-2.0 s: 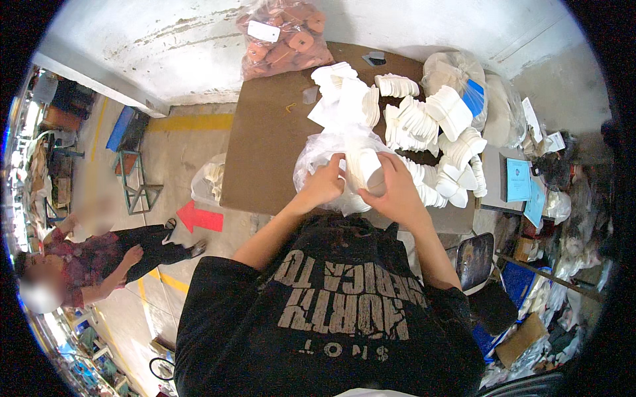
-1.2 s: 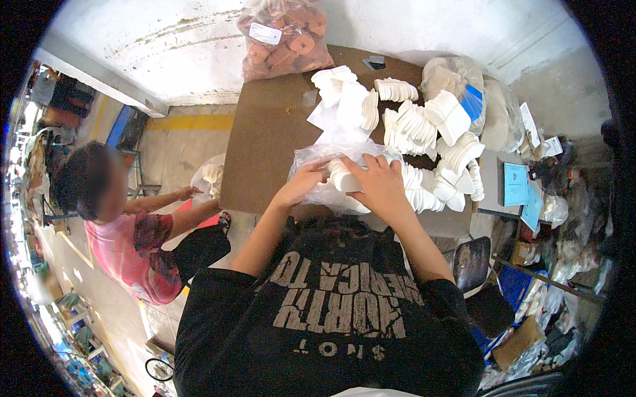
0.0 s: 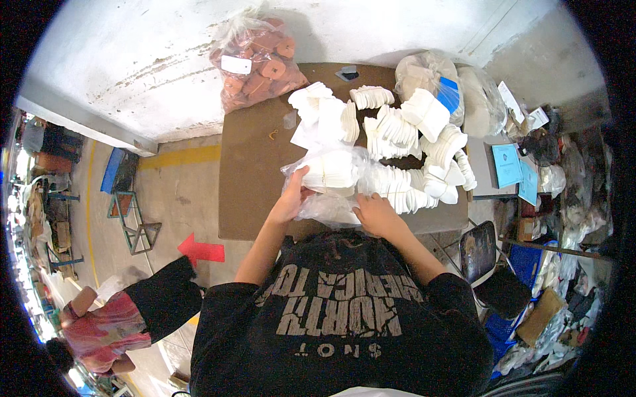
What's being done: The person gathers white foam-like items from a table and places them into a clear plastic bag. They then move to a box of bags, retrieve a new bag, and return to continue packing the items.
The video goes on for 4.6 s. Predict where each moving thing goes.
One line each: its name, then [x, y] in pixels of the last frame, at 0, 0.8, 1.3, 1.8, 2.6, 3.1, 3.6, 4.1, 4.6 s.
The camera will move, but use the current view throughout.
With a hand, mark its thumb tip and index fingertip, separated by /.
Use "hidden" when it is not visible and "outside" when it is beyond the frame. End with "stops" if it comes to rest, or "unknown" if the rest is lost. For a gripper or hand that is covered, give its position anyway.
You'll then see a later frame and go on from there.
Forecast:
clear plastic bag: [326, 189] [306, 193] [306, 193] [307, 194] [306, 187] [310, 190] [314, 177] [319, 170] [320, 171]
bundle of white insoles: [330, 171] [333, 196] [331, 202] [318, 213] stops
bundle of white insoles: [390, 185] [390, 185] [390, 185] [386, 183] [297, 195] [305, 189] [311, 181] [318, 169] [328, 189]
bundle of white insoles: hidden hidden hidden hidden [378, 198] [378, 198] [378, 198] [378, 198] [370, 188]
left hand: [304, 168]/[319, 171] [330, 211]/[328, 178] [324, 205]/[314, 184] [266, 184]/[263, 188] [261, 193]/[268, 154] [291, 151]/[285, 139] [320, 122]/[316, 128] [321, 162]/[323, 145] [285, 157]/[292, 141]
right hand: [354, 208]/[358, 203] [342, 212]/[344, 203] [375, 188]/[387, 164] [370, 198]/[407, 172] [330, 208]/[288, 170] [310, 179]/[296, 168] [308, 177]/[305, 165] [324, 170]/[316, 159] [362, 215]/[376, 176]

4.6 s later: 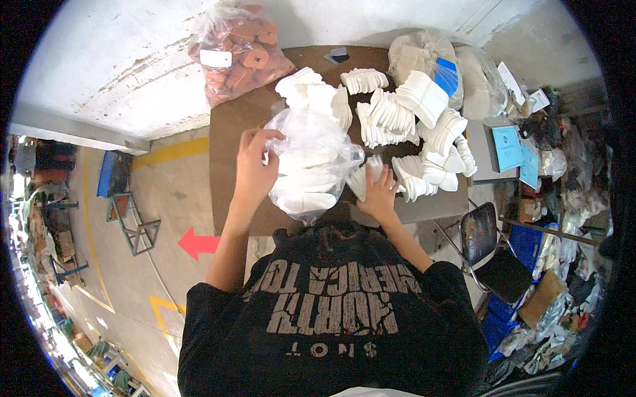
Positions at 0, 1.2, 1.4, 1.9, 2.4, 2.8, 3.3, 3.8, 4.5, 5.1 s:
clear plastic bag: [310, 167] [305, 168] [304, 168] [293, 175] [283, 171] [295, 156] [291, 162] [281, 211] [289, 174] [275, 178]
bundle of white insoles: [366, 177] [318, 155] [318, 153] [297, 162] [288, 170] [295, 179] stops
bundle of white insoles: [410, 178] [410, 178] [410, 178] [410, 178] [410, 178] [408, 172] [377, 171] [314, 156] [271, 132] [268, 148]
left hand: [273, 155]/[278, 137] [297, 175]/[326, 138] [301, 174]/[322, 143] [289, 178]/[291, 161] [282, 182]/[285, 156] [245, 159]/[256, 143] [237, 169]/[246, 153] [251, 140]/[268, 111] [236, 156]/[237, 150] [241, 168]/[240, 134]
right hand: [359, 204]/[372, 164] [348, 128]/[347, 127] [348, 114]/[345, 121] [326, 103]/[326, 116] [371, 164]/[383, 145] [399, 190]/[424, 176] [405, 187]/[390, 179] [338, 198]/[343, 138] [298, 148]/[279, 114] [276, 153]/[268, 145]

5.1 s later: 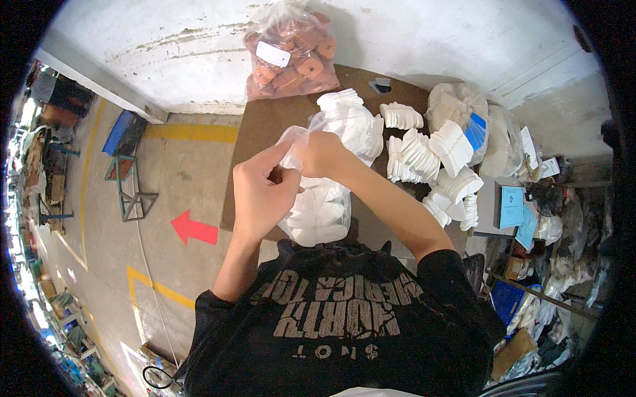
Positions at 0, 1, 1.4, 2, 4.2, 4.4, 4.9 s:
clear plastic bag: [318, 194] [305, 175] [304, 180] [310, 187] [310, 183] [310, 176] [304, 177]
bundle of white insoles: [303, 159] [281, 157] [285, 161] [290, 168] hidden hidden hidden
left hand: [287, 175]/[295, 142] [330, 215]/[324, 198] [329, 198]/[317, 179] [316, 203]/[310, 184] [320, 175]/[320, 173] [323, 173]/[324, 170] [315, 175]/[308, 172]
right hand: [309, 166]/[303, 155] [293, 163]/[277, 145] [296, 157]/[285, 142] [299, 178]/[293, 157] [314, 152]/[314, 150] [316, 140]/[316, 141] [310, 125]/[310, 123]

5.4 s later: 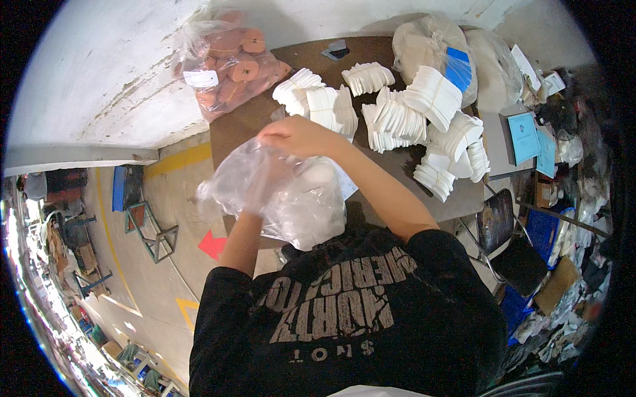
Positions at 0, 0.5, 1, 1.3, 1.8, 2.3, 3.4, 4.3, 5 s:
clear plastic bag: [283, 197] [293, 190] [282, 204] [285, 195] [280, 190] [281, 203] [323, 251] [312, 233] [314, 242]
bundle of white insoles: [458, 136] [458, 136] [458, 136] [458, 136] [458, 136] [458, 136] [458, 136] [459, 135] [327, 274]
left hand: [301, 161]/[295, 155] [307, 173]/[296, 158] [305, 175]/[294, 158] [294, 225]/[291, 205] [249, 206]/[264, 194] [208, 229]/[207, 215] [162, 250]/[162, 217] [216, 290]/[208, 226] [270, 315]/[229, 232]
right hand: [266, 141]/[263, 139] [300, 155]/[297, 148] [286, 157]/[282, 149] [325, 152]/[327, 143] [311, 177]/[308, 164] [373, 183]/[355, 177] [407, 254]/[406, 254] [455, 138]/[470, 141] [373, 286]/[365, 208]

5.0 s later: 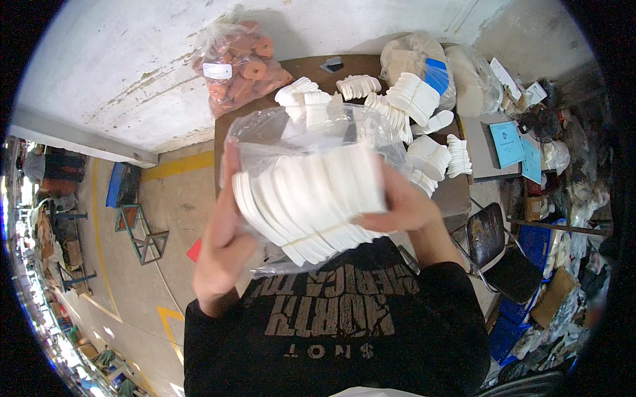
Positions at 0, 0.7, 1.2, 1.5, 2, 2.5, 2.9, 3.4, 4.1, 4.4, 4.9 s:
clear plastic bag: [303, 149] [300, 187] [301, 171] [304, 164] [296, 168] [278, 176] [284, 183] [285, 182] [300, 176] stops
bundle of white insoles: [313, 201] [279, 200] [278, 179] [270, 170] [262, 169] [250, 161] stops
bundle of white insoles: [413, 98] [413, 98] [413, 98] [406, 93] [422, 79] [309, 176] [302, 151] [290, 161] stops
bundle of white insoles: [390, 116] [390, 116] [390, 116] [390, 116] [390, 116] [390, 116] [390, 116] [390, 116] [390, 116] [386, 116] [364, 105]
bundle of white insoles with label: [376, 135] [376, 135] [376, 135] [376, 135] [376, 135] [376, 135] [376, 135] [376, 135] [376, 135] [377, 135] [363, 132]
left hand: [254, 241]/[232, 150] [252, 234]/[249, 162] [268, 204]/[264, 172] [270, 189]/[256, 168] [264, 188]/[248, 165] [247, 200]/[243, 160] [293, 236]/[289, 220] [294, 237]/[304, 231] [289, 188]/[289, 150] [283, 185]/[284, 145] [290, 183]/[291, 144]
right hand: [358, 225]/[348, 155] [289, 195]/[265, 188] [297, 193]/[286, 184] [400, 106]/[400, 72] [430, 96]/[435, 77] [328, 170]/[326, 159] [299, 157]/[316, 142] [289, 193]/[298, 174] [387, 139]/[409, 110] [391, 144]/[407, 129] [379, 126]/[383, 129]

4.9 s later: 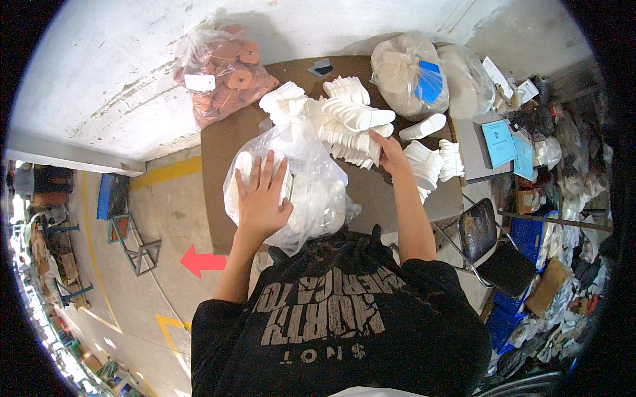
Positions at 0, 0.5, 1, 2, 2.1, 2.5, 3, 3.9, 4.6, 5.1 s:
clear plastic bag: [293, 191] [292, 190] [290, 190] [280, 200] [283, 199] [282, 206] [284, 215] [295, 196] [278, 199] [282, 198]
bundle of white insoles: [276, 179] [274, 182] [272, 186] [265, 181] [264, 183] [260, 196] [271, 193] [274, 186] hidden hidden
bundle of white insoles: [356, 114] [337, 150] stops
bundle of white insoles with label: [356, 145] [383, 159] [378, 168] stops
bundle of white insoles: [424, 162] [424, 162] [420, 164] [304, 234] [300, 211] [308, 181] [303, 213] [301, 195] [277, 193] [279, 183]
right hand: [370, 133]/[374, 134] [389, 154]/[401, 143] [413, 182]/[427, 157] [336, 166]/[319, 155] [328, 156]/[317, 152] [347, 160]/[343, 158] [306, 230]/[309, 196] [329, 199]/[334, 199] [330, 219]/[323, 210] [342, 241]/[332, 235]

